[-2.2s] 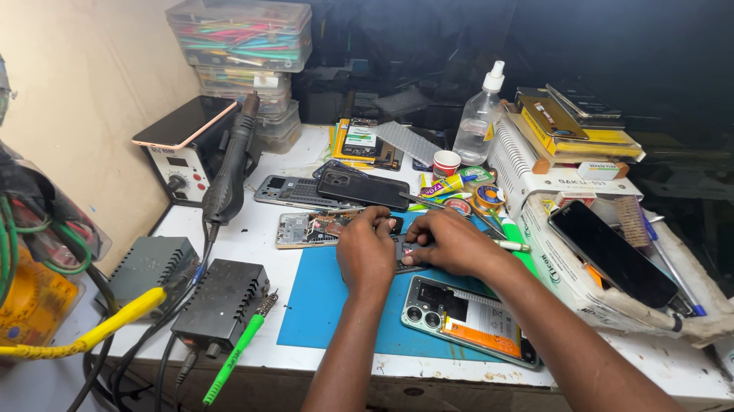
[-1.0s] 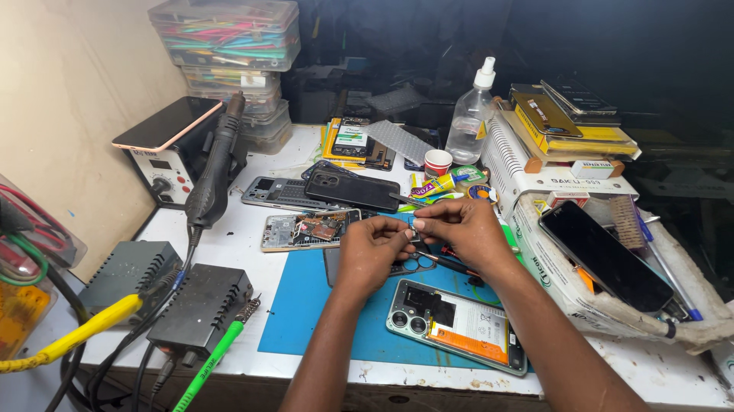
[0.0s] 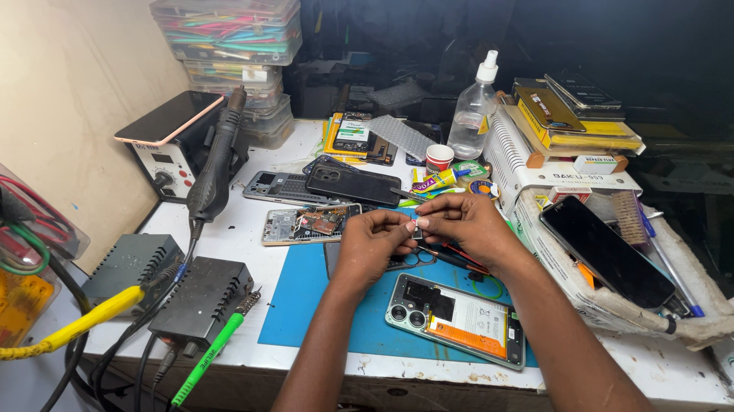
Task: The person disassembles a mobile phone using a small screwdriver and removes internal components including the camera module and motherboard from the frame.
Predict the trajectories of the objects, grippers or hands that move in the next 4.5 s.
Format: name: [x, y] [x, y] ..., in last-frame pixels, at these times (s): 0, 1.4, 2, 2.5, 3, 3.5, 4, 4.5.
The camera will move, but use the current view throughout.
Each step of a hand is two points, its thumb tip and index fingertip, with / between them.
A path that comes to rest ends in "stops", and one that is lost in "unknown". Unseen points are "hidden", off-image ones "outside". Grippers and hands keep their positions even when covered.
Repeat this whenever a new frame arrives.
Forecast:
small SIM card tray: [416, 230] [410, 220] [411, 225] [407, 224] [405, 223] [410, 216] [412, 223] [413, 224]
left hand: [412, 225]/[411, 224] [401, 215]/[401, 216] [409, 222]/[408, 221] [399, 220]/[401, 220] [397, 217]/[401, 221] [401, 218]/[401, 218] [408, 222]/[407, 219] [410, 220]/[408, 221]
right hand: [423, 222]/[419, 212] [420, 214]/[414, 221] [415, 224]/[415, 227] [420, 218]/[412, 229] [414, 225]/[410, 233] [423, 209]/[418, 212] [416, 213]/[412, 216] [413, 215]/[412, 215]

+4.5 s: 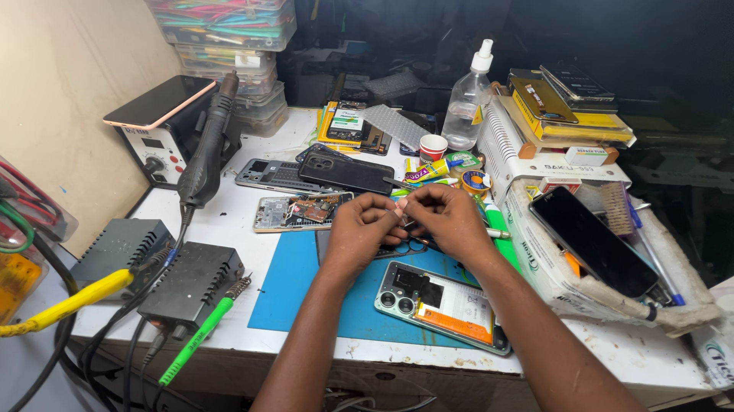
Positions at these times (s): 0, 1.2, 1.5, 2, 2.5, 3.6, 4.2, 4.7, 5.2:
green phone with exposed battery: [443, 308] [443, 308] [440, 311] [432, 312] [347, 241] [386, 242] [397, 253] stops
small SIM card tray: [404, 214] [412, 188] [420, 187] [439, 172] [438, 177] [434, 171] [425, 193] hidden hidden
left hand: [400, 210]/[398, 211] [412, 260]/[401, 227] [420, 338]/[421, 271] [412, 329]/[404, 283] [340, 193]/[349, 189] [413, 197]/[436, 218] [428, 200]/[444, 234] [435, 208]/[438, 242] [437, 206]/[447, 245]
right hand: [403, 205]/[402, 205] [420, 190]/[419, 187] [427, 186]/[425, 183] [447, 172]/[444, 166] [443, 177]/[438, 171] [444, 173]/[439, 170] [440, 188]/[427, 188] [449, 193]/[425, 193] [447, 199]/[426, 192]

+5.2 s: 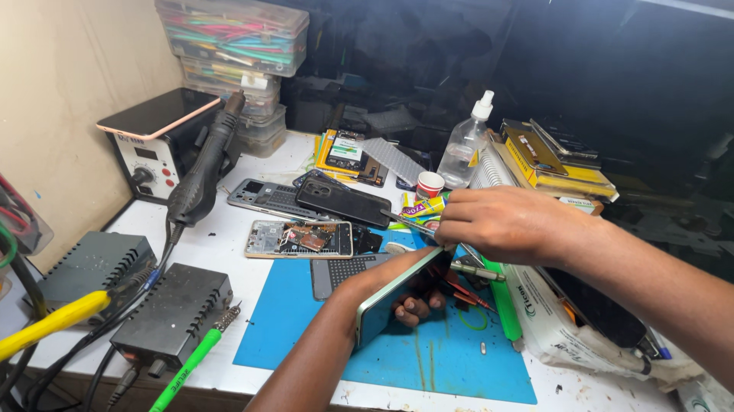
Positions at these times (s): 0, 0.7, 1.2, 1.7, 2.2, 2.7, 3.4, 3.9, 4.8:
green phone with exposed battery: [403, 293] [403, 290] [400, 289] [388, 283] [373, 262] [380, 267] [376, 223] [367, 305] [395, 347]
left hand: [444, 245]/[451, 286] [444, 239]/[453, 285] [444, 242]/[454, 278] [421, 227]/[433, 260] [390, 201]/[408, 222] [390, 205]/[382, 214] [379, 165]/[378, 173] [420, 284]/[385, 243] [444, 398]/[434, 316]
right hand: [460, 241]/[438, 232] [453, 236]/[454, 222] [454, 252]/[448, 242] [453, 256]/[430, 231] [440, 233]/[410, 207] [427, 296]/[436, 281] [452, 227]/[458, 217] [460, 256]/[465, 242] [457, 273]/[471, 260]

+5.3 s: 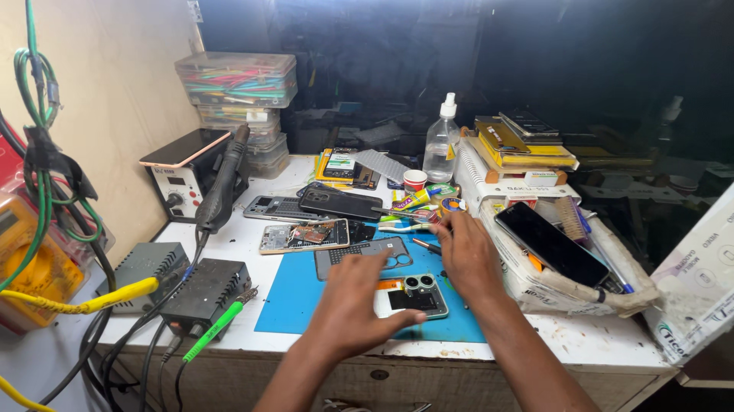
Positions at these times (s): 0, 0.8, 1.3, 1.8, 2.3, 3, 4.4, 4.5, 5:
red precision screwdriver: [428, 246] [365, 236] [330, 304] [334, 302] [357, 249] [350, 269] [392, 249] stops
left hand: [419, 322]/[388, 249] [297, 240]/[330, 259] [292, 239]/[330, 264] [278, 240]/[326, 258] [280, 237]/[325, 259] [344, 266]/[342, 250] [362, 275]/[360, 271] stops
right hand: [432, 229]/[443, 227] [370, 245]/[378, 237] [344, 314]/[343, 308] [354, 312]/[339, 305] [371, 250]/[370, 234] [354, 265]/[378, 231] [391, 236]/[428, 216] stops

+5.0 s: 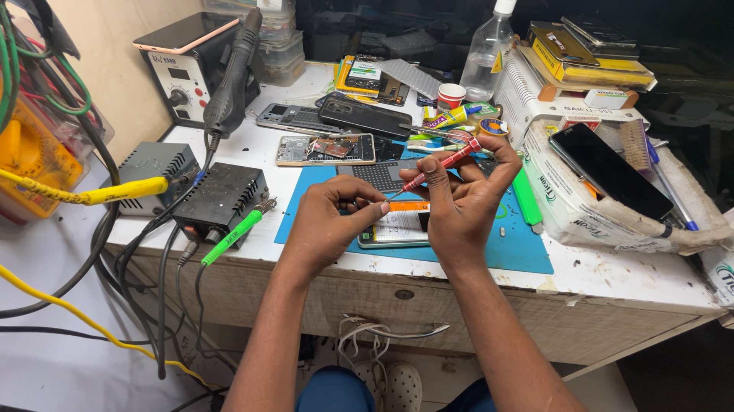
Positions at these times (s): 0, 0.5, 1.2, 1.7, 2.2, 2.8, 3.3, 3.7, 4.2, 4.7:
red precision screwdriver: [440, 165] [440, 168] [442, 169] [434, 164] hidden [309, 209] hidden hidden hidden hidden
left hand: [385, 208]/[384, 204] [385, 210]/[384, 204] [385, 209]/[384, 204] [386, 209]/[386, 201] [350, 178]/[362, 176] [348, 179]/[360, 179] [347, 176]/[360, 179] [345, 176]/[360, 180] stops
right hand: [427, 160]/[473, 139] [427, 161]/[472, 140] [419, 165]/[468, 143] [414, 171]/[459, 137] [383, 194]/[417, 145] [363, 214]/[389, 157] [352, 222]/[373, 157] [357, 220]/[370, 157] [356, 226]/[371, 160] [350, 224]/[371, 155]

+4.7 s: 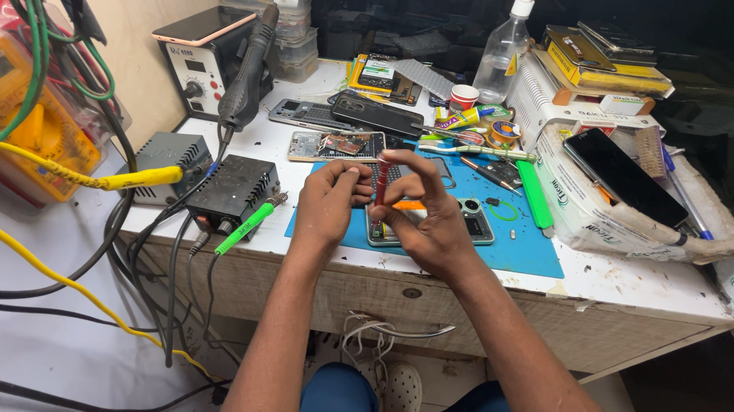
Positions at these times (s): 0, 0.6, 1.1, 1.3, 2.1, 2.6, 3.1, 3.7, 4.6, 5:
green phone with exposed battery: [430, 222] [430, 222] [430, 222] [431, 221] [425, 219] [425, 223] [417, 213] [393, 168] [402, 164] [402, 170]
red precision screwdriver: [382, 187] [397, 162] [501, 108] [498, 134] [492, 150] [488, 160] stops
gray phone back cover: [398, 175] [398, 175] [398, 175] [398, 175] [398, 180] [417, 186] [446, 149] [523, 203] [452, 261] [452, 261]
stripped phone frame with copper foil: [336, 145] [336, 145] [336, 145] [336, 145] [336, 145] [343, 150] [344, 145] [346, 134] [352, 136] [352, 136]
left hand: [353, 168]/[371, 174] [349, 177]/[365, 183] [361, 177]/[370, 187] [416, 225]/[393, 194] [424, 256]/[405, 206] [424, 258]/[405, 210] [420, 245]/[400, 202] [395, 194]/[372, 163] [393, 184]/[390, 180] [391, 181]/[388, 179]
right hand: [364, 218]/[388, 150] [369, 225]/[386, 164] [464, 175]/[471, 147] [481, 174]/[486, 164] [420, 205]/[421, 163] [434, 184]/[436, 163] [477, 122]/[473, 117] [469, 138]/[468, 141] [485, 180]/[488, 182] [481, 179]/[491, 171]

